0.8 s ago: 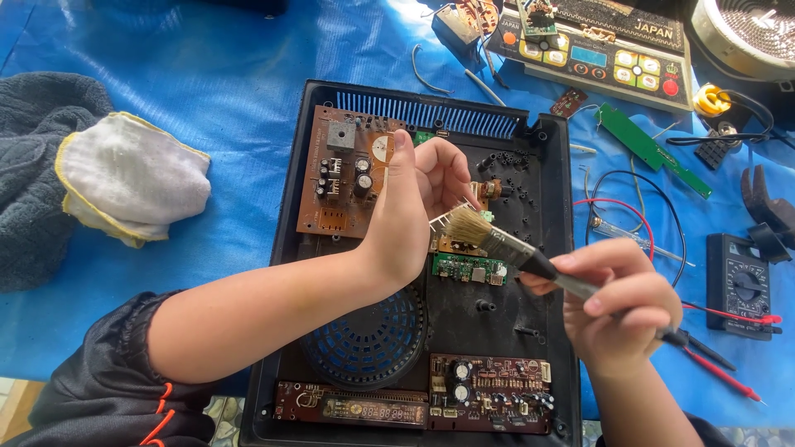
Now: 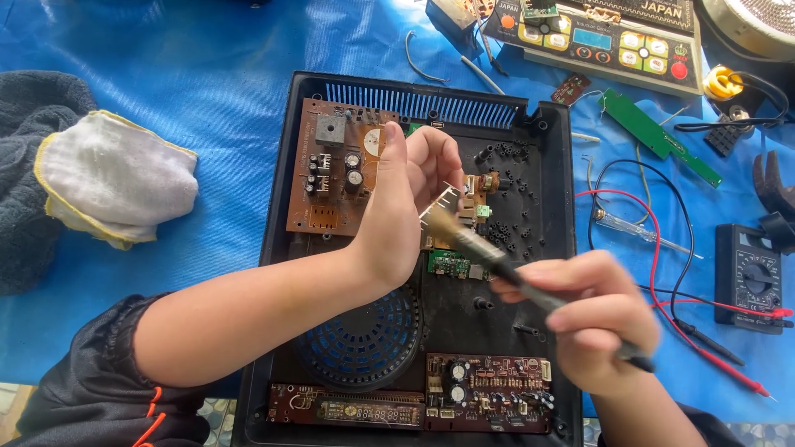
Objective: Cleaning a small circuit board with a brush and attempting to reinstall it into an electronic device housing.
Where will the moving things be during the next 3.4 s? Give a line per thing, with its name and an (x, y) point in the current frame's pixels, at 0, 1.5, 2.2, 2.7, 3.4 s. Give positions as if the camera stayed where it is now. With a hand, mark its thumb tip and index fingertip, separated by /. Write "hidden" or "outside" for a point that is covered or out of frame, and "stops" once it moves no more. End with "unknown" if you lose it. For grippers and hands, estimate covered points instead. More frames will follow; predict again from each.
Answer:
paintbrush with dark handle: (514, 278) (535, 299) (568, 254) (633, 290) (547, 252)
small finned aluminium heat sink: (439, 204) (444, 215) (444, 211) (456, 239) (500, 193)
left hand: (391, 127)/(454, 172) (400, 132)/(453, 177) (400, 133)/(451, 178) (417, 140)/(465, 186) (488, 198)/(485, 178)
right hand: (604, 335)/(562, 321) (652, 359)/(588, 342) (643, 323)/(597, 314) (735, 375)/(669, 341) (512, 206)/(527, 210)

